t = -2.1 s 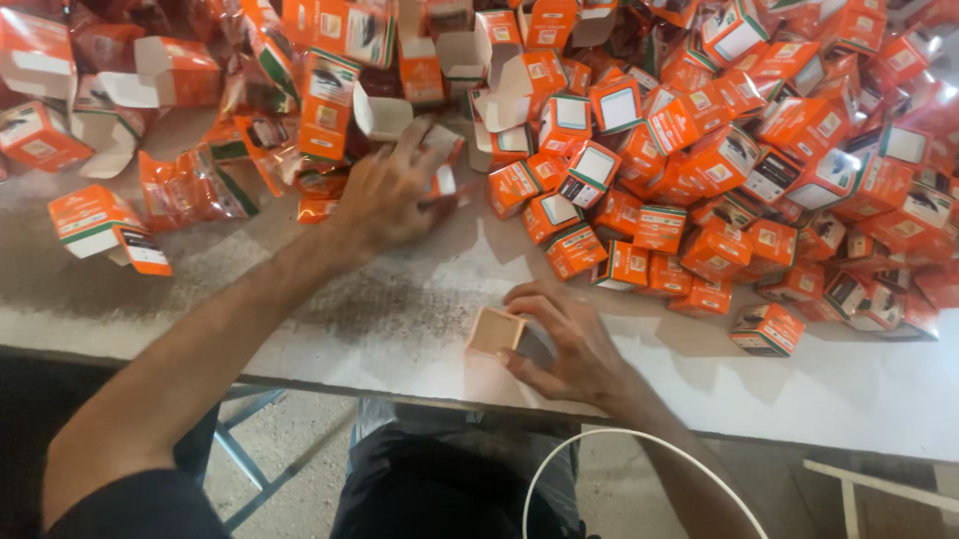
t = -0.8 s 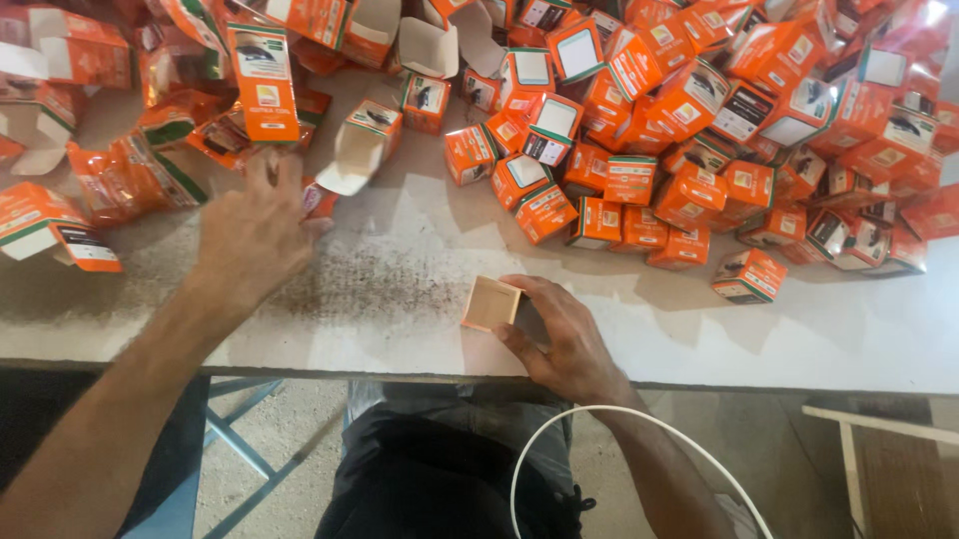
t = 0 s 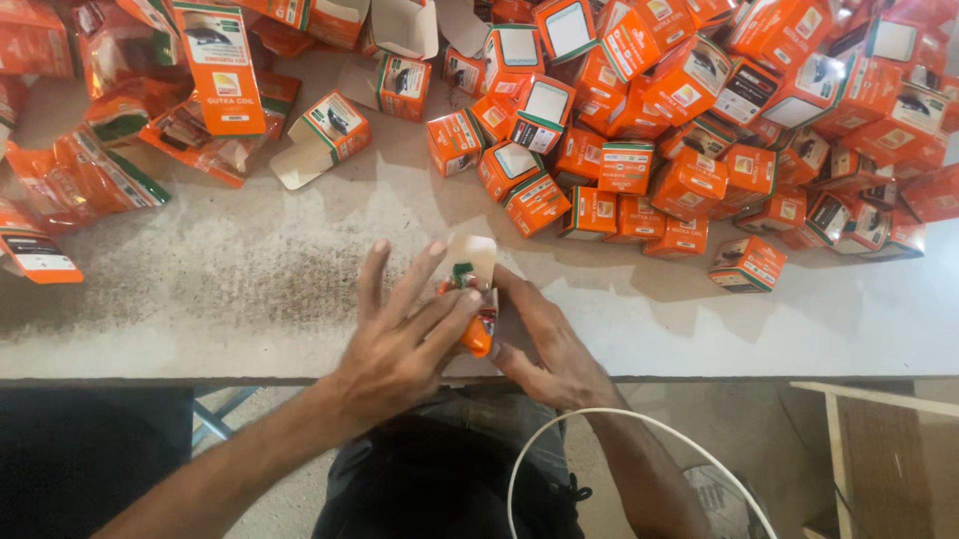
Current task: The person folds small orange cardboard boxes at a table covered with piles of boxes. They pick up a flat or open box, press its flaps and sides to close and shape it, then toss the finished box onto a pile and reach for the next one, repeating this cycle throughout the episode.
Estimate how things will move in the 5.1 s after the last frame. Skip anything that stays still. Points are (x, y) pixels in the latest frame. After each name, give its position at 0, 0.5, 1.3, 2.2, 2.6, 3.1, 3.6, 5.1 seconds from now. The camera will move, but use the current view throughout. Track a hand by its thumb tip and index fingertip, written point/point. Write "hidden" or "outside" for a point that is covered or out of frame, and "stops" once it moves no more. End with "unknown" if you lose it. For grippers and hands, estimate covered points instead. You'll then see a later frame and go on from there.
small orange cardboard box: (474, 292) (473, 295) (474, 299) (497, 314) (635, 156) (685, 129) stops
small orange cardboard box: (328, 135) (328, 135) (328, 135) (328, 135) (337, 118) (466, 253) (479, 285) (481, 283)
orange plastic pouch: (472, 316) (469, 290) hidden hidden hidden hidden hidden hidden
orange plastic pouch: (199, 141) (199, 141) (199, 141) (199, 141) (199, 141) (173, 129) (281, 182) (478, 317)
small orange cardboard box: (220, 67) (220, 67) (220, 67) (220, 67) (220, 67) (220, 67) (286, 107) (235, 185)
left hand: (462, 341)/(474, 305) (469, 295)/(450, 259) (471, 295)/(476, 281) (471, 349)/(480, 322) (393, 189)/(361, 124) (313, 175)/(278, 124) (307, 190)/(229, 116) (434, 349)/(430, 336)
right hand: (492, 343)/(488, 267) (474, 335)/(495, 266) (482, 328)/(486, 298) (491, 328)/(511, 260) (563, 215)/(666, 159) (461, 293)/(482, 224) (474, 316)/(498, 254) (489, 316)/(504, 262)

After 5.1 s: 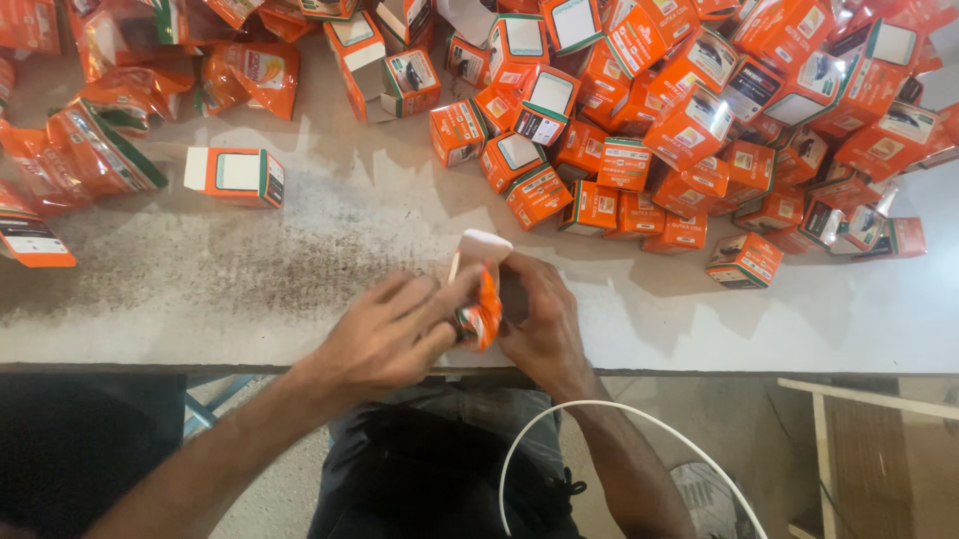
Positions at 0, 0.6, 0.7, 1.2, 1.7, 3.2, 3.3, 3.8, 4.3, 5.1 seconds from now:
small orange cardboard box: (479, 277) (480, 281) (483, 280) (479, 275) (476, 274) (505, 222) (567, 113) (553, 141) stops
small orange cardboard box: (361, 63) (361, 63) (361, 63) (361, 63) (361, 63) (361, 63) (350, 45) (453, 264) (466, 267) (472, 266)
orange plastic pouch: (479, 308) (474, 287) (478, 286) (474, 278) hidden hidden hidden hidden hidden hidden
orange plastic pouch: (252, 78) (252, 78) (252, 78) (252, 78) (252, 78) (252, 78) (252, 78) (252, 78) (259, 77) (490, 288)
small orange cardboard box: (412, 81) (412, 81) (412, 81) (412, 81) (412, 81) (412, 81) (407, 72) (400, 163) stops
left hand: (433, 342)/(429, 329) (443, 323)/(468, 287) (444, 321)/(470, 282) (472, 276)/(453, 227) (467, 268)/(469, 258) (397, 125)/(362, 96) (358, 77)/(329, 57) (316, 241)/(328, 175) (257, 135)/(255, 73) (461, 315)/(477, 281)
right hand: (487, 311)/(503, 257) (474, 314)/(500, 277) (473, 314)/(507, 274) (465, 309)/(511, 262) (469, 305)/(482, 276) (517, 247)/(511, 229) (547, 186)/(610, 138) (456, 293)/(467, 229) (457, 290)/(483, 233) (476, 308)/(484, 264)

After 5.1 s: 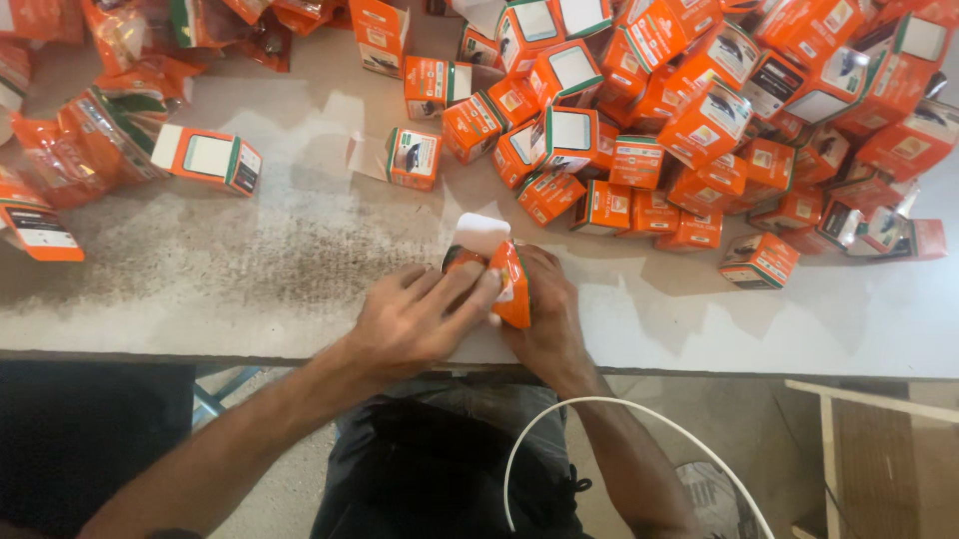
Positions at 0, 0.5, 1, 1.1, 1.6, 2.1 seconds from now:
small orange cardboard box: (482, 262) (476, 267) (466, 266) stops
orange plastic pouch: (501, 284) (477, 273) (466, 270) (467, 273) (460, 275) hidden
left hand: (470, 310)/(487, 276) (468, 266)/(483, 240) (452, 285)/(454, 239) (460, 272)/(452, 243) (449, 287)/(456, 254) (448, 270)/(458, 240)
right hand: (484, 304)/(493, 260) (466, 306)/(484, 250) (467, 305)/(489, 232) (469, 308)/(496, 230) (473, 307)/(462, 259) (481, 312)/(474, 269)

